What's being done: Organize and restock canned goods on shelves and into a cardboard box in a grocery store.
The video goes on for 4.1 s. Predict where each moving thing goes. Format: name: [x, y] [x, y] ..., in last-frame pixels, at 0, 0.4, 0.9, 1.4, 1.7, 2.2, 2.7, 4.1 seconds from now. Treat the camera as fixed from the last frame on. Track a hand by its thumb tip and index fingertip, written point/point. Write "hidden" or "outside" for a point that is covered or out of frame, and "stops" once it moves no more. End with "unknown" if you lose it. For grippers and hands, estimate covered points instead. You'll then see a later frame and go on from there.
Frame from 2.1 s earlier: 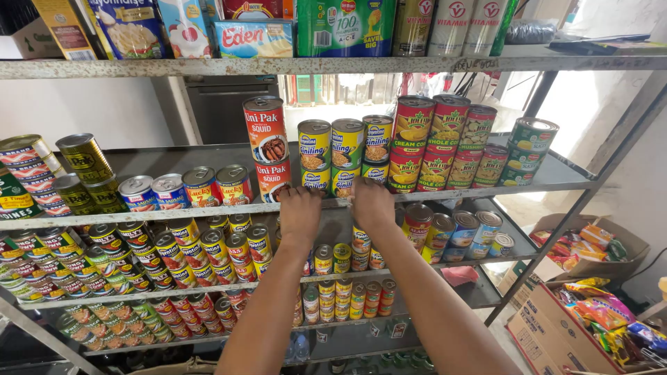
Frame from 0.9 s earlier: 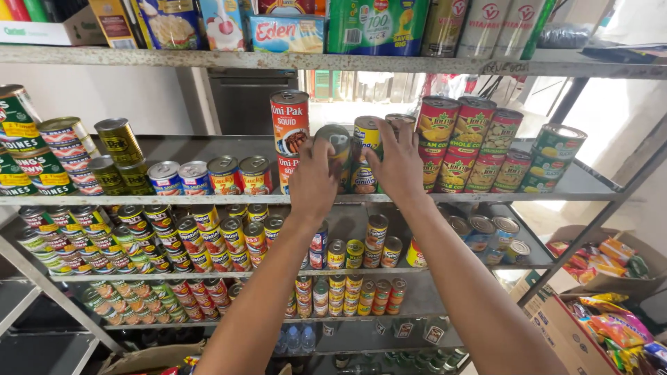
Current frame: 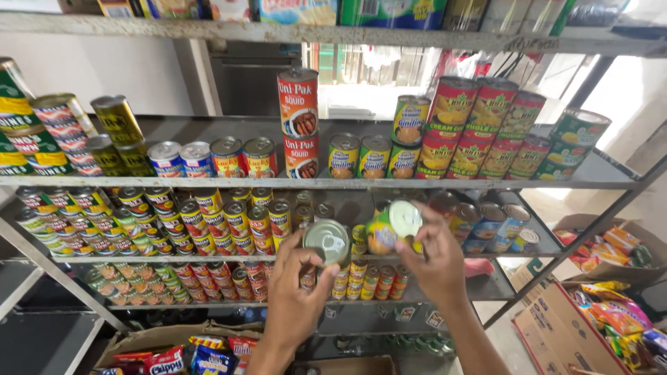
yellow-green Giniling can: [326, 244] [345, 334] [340, 366] [332, 371] outside outside outside outside
yellow-green Giniling can: [394, 226] [380, 320] [355, 349] [342, 353] [341, 365] [332, 367] [325, 367] outside
left hand: [334, 268]/[316, 261] [351, 362]/[335, 350] outside/[331, 360] outside/[326, 374] outside outside outside outside
right hand: [400, 244]/[418, 239] [383, 352]/[399, 344] outside/[368, 357] outside/[351, 360] outside/[350, 372] outside/[337, 367] outside/[331, 364] outside

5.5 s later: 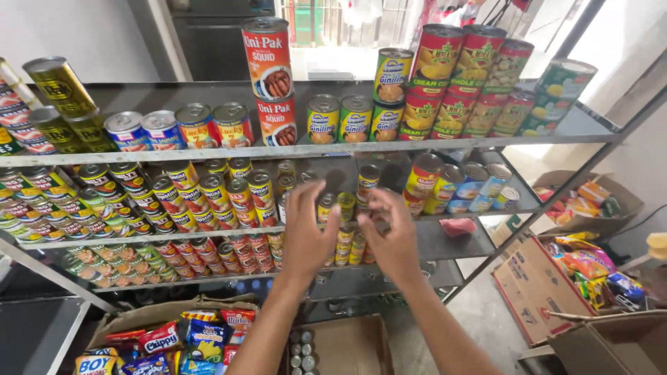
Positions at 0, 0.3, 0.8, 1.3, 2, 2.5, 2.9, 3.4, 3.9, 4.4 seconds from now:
yellow-green Giniling can: [323, 120] [323, 120] [332, 115] [327, 116] [337, 163] [340, 293] [333, 367] [324, 353] [326, 344] [326, 341]
yellow-green Giniling can: [355, 120] [355, 120] [363, 117] [363, 114] [386, 159] [387, 293] [365, 355] [344, 348] [339, 338] [337, 336]
left hand: [336, 211]/[321, 184] [344, 152]/[328, 120] [335, 130]/[328, 106] [339, 133]/[323, 120] [345, 185]/[325, 178] [341, 320]/[305, 270] outside/[318, 359] outside/[317, 354] [337, 366]/[322, 346] [335, 356]/[322, 343]
right hand: [362, 217]/[373, 191] [365, 162]/[379, 130] [362, 139]/[370, 104] [359, 136]/[373, 118] [371, 182]/[396, 175] [381, 322]/[400, 272] outside/[375, 342] outside/[353, 347] [346, 363]/[346, 340] [343, 355]/[343, 336]

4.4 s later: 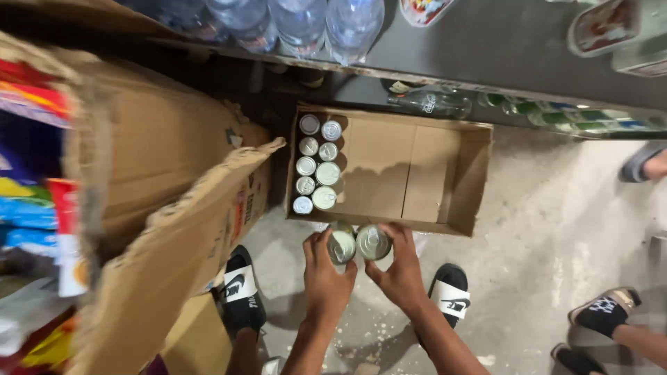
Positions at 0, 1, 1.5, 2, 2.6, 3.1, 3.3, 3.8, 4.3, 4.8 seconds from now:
yellow-green Giniling can: [341, 246] [367, 117] [359, 118] [357, 126] stops
yellow-green Giniling can: [373, 242] [380, 140] [378, 123] [381, 128] stops
left hand: [351, 261]/[327, 229] [352, 125]/[357, 101] [355, 126]/[349, 96] [343, 123]/[334, 102] [337, 157]/[331, 139] [345, 150]/[327, 131] [344, 145]/[329, 136] [338, 169]/[329, 156] [335, 196]/[326, 172] [346, 263]/[324, 236]
right hand: [369, 261]/[382, 226] [369, 154]/[387, 130] [378, 130]/[393, 109] [381, 135]/[403, 111] [348, 171]/[353, 154] [334, 177]/[342, 158] [334, 171]/[342, 154] [346, 158]/[352, 147] [367, 181]/[367, 178] [381, 233]/[379, 234]

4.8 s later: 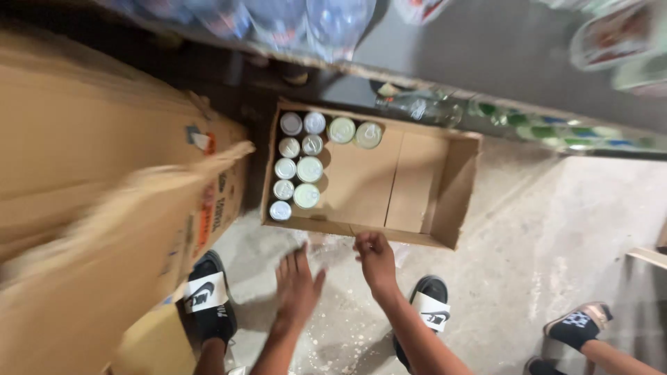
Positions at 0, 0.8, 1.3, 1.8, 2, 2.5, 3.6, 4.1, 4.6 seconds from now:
left hand: [324, 270]/[302, 242] outside unknown
right hand: [361, 240]/[360, 241] outside unknown

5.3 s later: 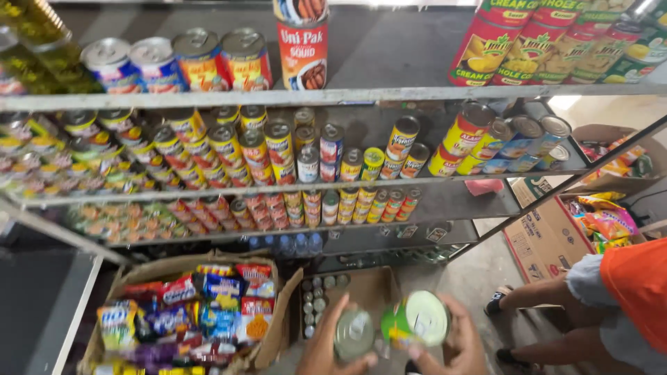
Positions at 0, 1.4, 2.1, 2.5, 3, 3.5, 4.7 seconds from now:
yellow-green Giniling can: [416, 320] [355, 295] [345, 268] [343, 263] stops
yellow-green Giniling can: [353, 333] [334, 308] [333, 267] [332, 262] stops
left hand: [371, 359]/[341, 298] [344, 316]/[330, 304] [335, 274]/[330, 261] [333, 269]/[330, 256] [331, 265]/[330, 253] [333, 269]/[325, 254] [344, 299]/[333, 288]
right hand: [413, 348]/[434, 297] [354, 306]/[362, 289] [344, 276]/[349, 263] [344, 271]/[347, 258] [343, 266]/[346, 254] [344, 267]/[349, 253] [354, 293]/[359, 281]

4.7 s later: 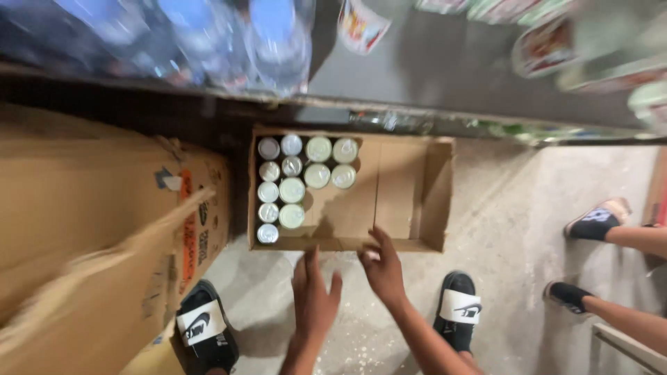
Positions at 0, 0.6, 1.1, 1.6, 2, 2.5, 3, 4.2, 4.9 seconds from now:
left hand: [337, 273]/[315, 245] outside/[283, 338] unknown
right hand: [361, 253]/[375, 228] outside/[472, 278] unknown

